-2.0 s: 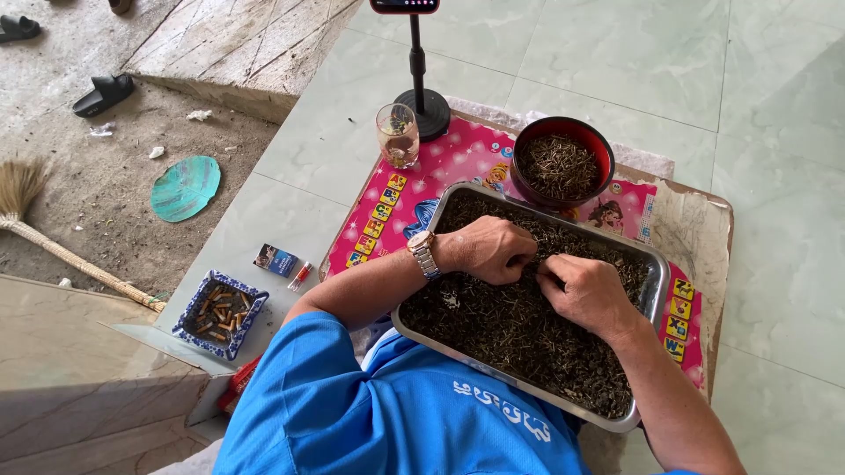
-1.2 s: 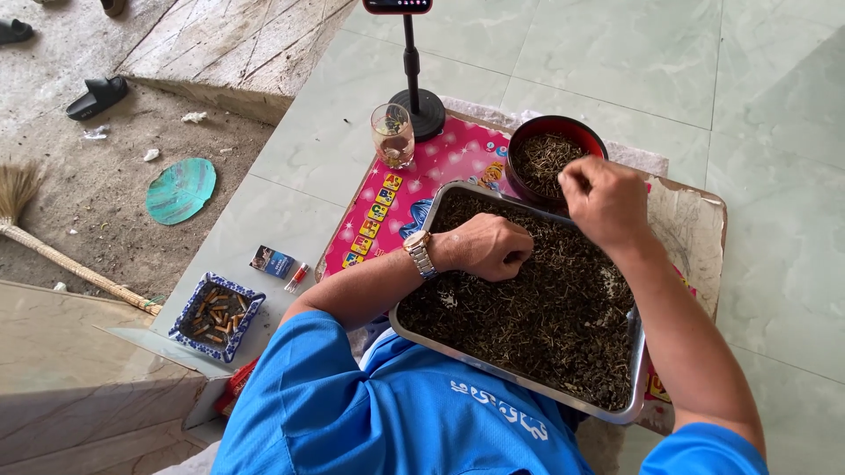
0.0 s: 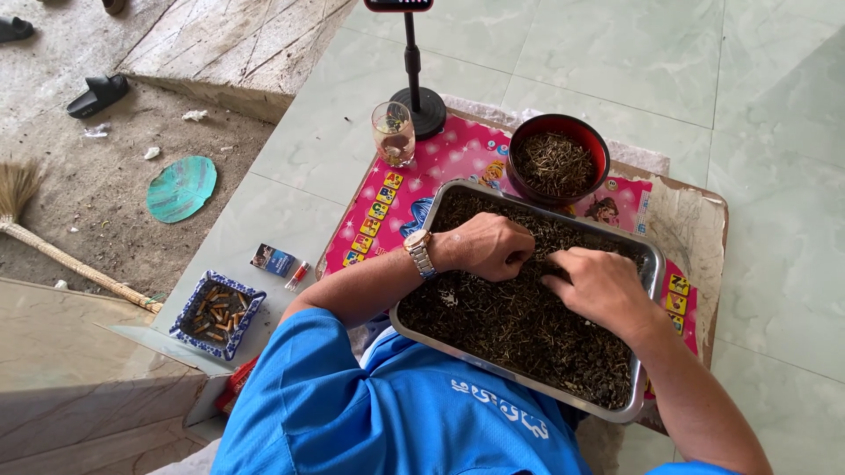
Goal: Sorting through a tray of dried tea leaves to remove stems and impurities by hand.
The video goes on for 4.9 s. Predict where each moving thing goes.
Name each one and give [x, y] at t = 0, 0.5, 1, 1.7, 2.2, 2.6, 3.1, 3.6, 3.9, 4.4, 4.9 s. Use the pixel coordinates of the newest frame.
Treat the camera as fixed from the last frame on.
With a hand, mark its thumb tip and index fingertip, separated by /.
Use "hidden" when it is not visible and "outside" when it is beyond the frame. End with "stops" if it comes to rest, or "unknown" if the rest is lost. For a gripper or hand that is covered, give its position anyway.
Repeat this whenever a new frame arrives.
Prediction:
pinch of tea stems: hidden [545, 273] [549, 267] [573, 172] hidden hidden hidden hidden hidden hidden hidden
pinch of tea stems: hidden hidden hidden hidden hidden hidden [536, 266] [528, 275] [530, 273] [543, 267] [564, 156]
left hand: [517, 264]/[516, 257] [517, 261]/[517, 256] [516, 265]/[514, 259] [519, 273]/[513, 267] [512, 276]/[513, 271] [516, 279]/[507, 270] [523, 268]/[526, 261] [514, 281]/[516, 277] [518, 282]/[519, 275] [514, 285]/[511, 279] [516, 278]/[509, 277]
right hand: [546, 279]/[551, 262] [545, 276]/[548, 274] [550, 269]/[552, 264] [576, 173]/[574, 178] [549, 298]/[548, 291] [543, 287]/[540, 283] [544, 277]/[540, 270] [538, 281]/[537, 277] [535, 273]/[533, 270] [543, 264]/[543, 264] [563, 168]/[567, 156]

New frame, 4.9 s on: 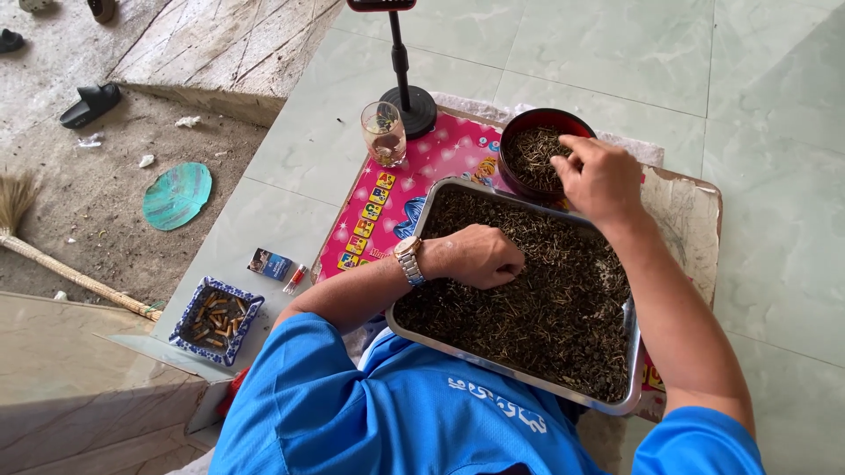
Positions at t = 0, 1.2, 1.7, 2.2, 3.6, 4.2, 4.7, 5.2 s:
pinch of tea stems: hidden hidden hidden hidden hidden [525, 254] [527, 254] [555, 190]
left hand: [512, 275]/[506, 274] [544, 245]/[534, 239] [546, 257]/[538, 249] [544, 261]/[535, 252] [514, 272]/[508, 261] [511, 259]/[511, 252] [521, 256]/[514, 255] [556, 194]/[542, 192]

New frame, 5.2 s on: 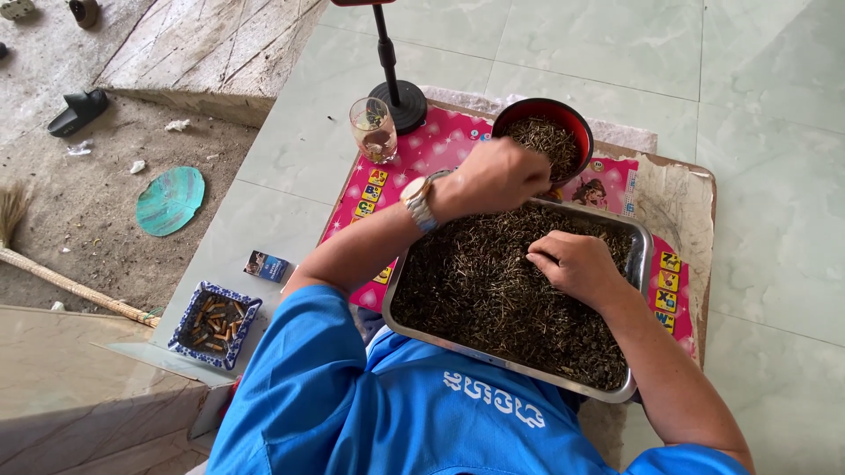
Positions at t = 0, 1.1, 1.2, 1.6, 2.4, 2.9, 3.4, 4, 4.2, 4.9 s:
pinch of tea stems: hidden hidden hidden hidden [507, 222] [556, 160] hidden hidden hidden hidden
left hand: [548, 187]/[534, 185] [498, 244]/[495, 239] [503, 245]/[500, 239] [504, 252]/[499, 241] [511, 228]/[507, 224] [554, 166]/[551, 163] [498, 247]/[492, 239] [512, 245]/[513, 242] [511, 252]/[512, 244] [509, 251]/[507, 246]
right hand: [533, 254]/[530, 252] [532, 244]/[534, 223] [529, 254]/[532, 236] [530, 249]/[534, 238] [522, 255]/[523, 242] [525, 250]/[527, 247] [521, 256]/[528, 245] [523, 248]/[520, 245] [526, 245]/[527, 242] [529, 254]/[523, 249]

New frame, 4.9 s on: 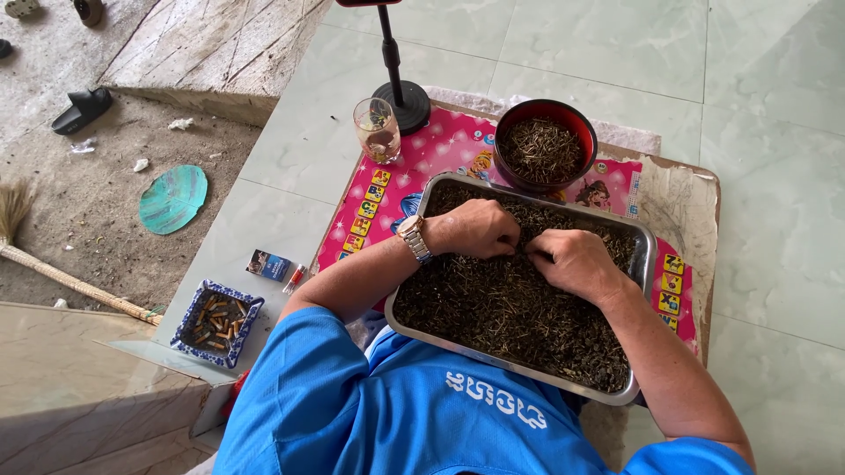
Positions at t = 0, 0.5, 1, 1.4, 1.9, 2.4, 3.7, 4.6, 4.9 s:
left hand: [513, 252]/[511, 246] [524, 218]/[519, 216] [516, 236]/[516, 231] [501, 243]/[497, 240] [508, 265]/[504, 260] [513, 247]/[503, 244] [509, 246]/[510, 236] [548, 155]/[546, 155] [504, 212]/[503, 206]
right hand: [533, 255]/[527, 249] [526, 260]/[526, 254] [531, 242]/[530, 239] [559, 148]/[559, 126] [535, 283]/[536, 264] [526, 258]/[532, 242] [522, 251]/[527, 245] [531, 238]/[534, 236] [547, 204]/[548, 202]

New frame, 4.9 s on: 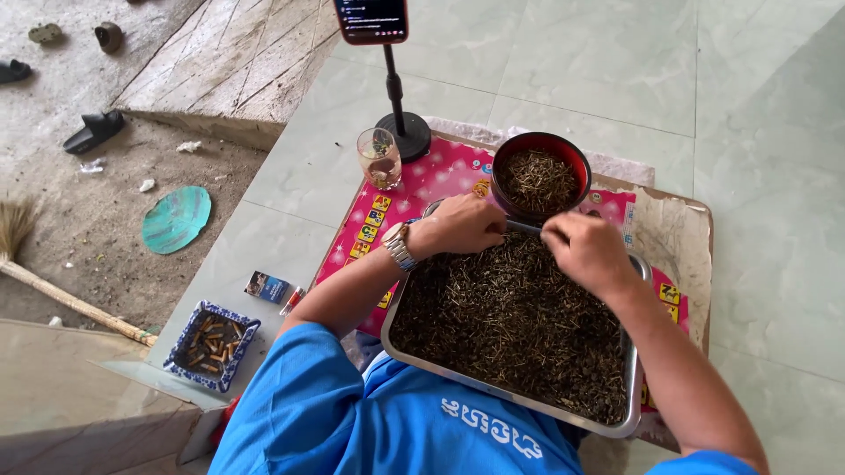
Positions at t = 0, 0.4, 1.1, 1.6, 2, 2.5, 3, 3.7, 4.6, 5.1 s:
pinch of tea stems: hidden hidden hidden [525, 270] [518, 278] [522, 270] [551, 183] hidden hidden hidden
left hand: [501, 241]/[500, 235] [492, 294]/[497, 257] [516, 278]/[513, 268] [515, 273]/[512, 271] [511, 282]/[509, 279] [515, 273]/[511, 269] [547, 203]/[546, 201] [511, 275]/[511, 268] [504, 277]/[499, 270] [510, 273]/[504, 268]
right hand: [543, 234]/[544, 231] [545, 259]/[556, 235] [538, 272]/[530, 260] [532, 273]/[530, 267] [529, 285]/[529, 274] [529, 281]/[526, 272] [527, 288]/[525, 282] stops

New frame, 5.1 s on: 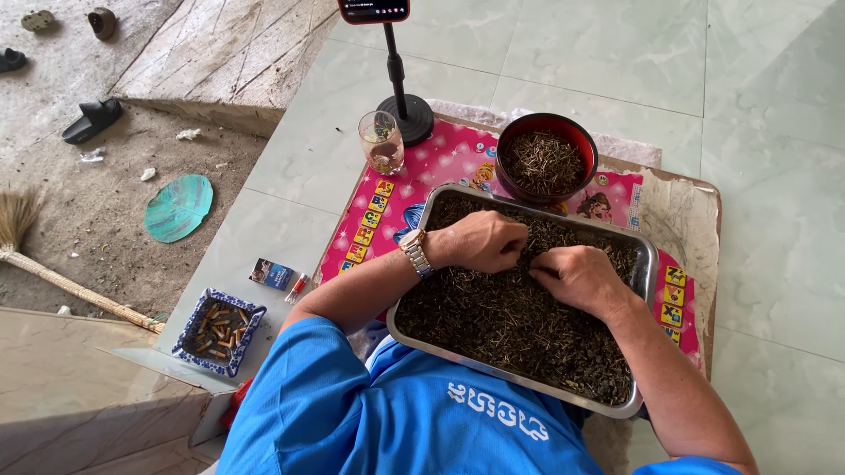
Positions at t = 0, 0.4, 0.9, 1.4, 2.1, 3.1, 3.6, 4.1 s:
left hand: [518, 253]/[511, 249] [526, 237]/[517, 235] [535, 230]/[533, 229] [515, 255]/[512, 247] [524, 250]/[524, 246] unknown
right hand: [532, 272]/[532, 266] [530, 276]/[530, 266] [534, 269]/[531, 263] [533, 272]/[534, 265] [552, 204]/[553, 207] [561, 273]/[558, 262] stops

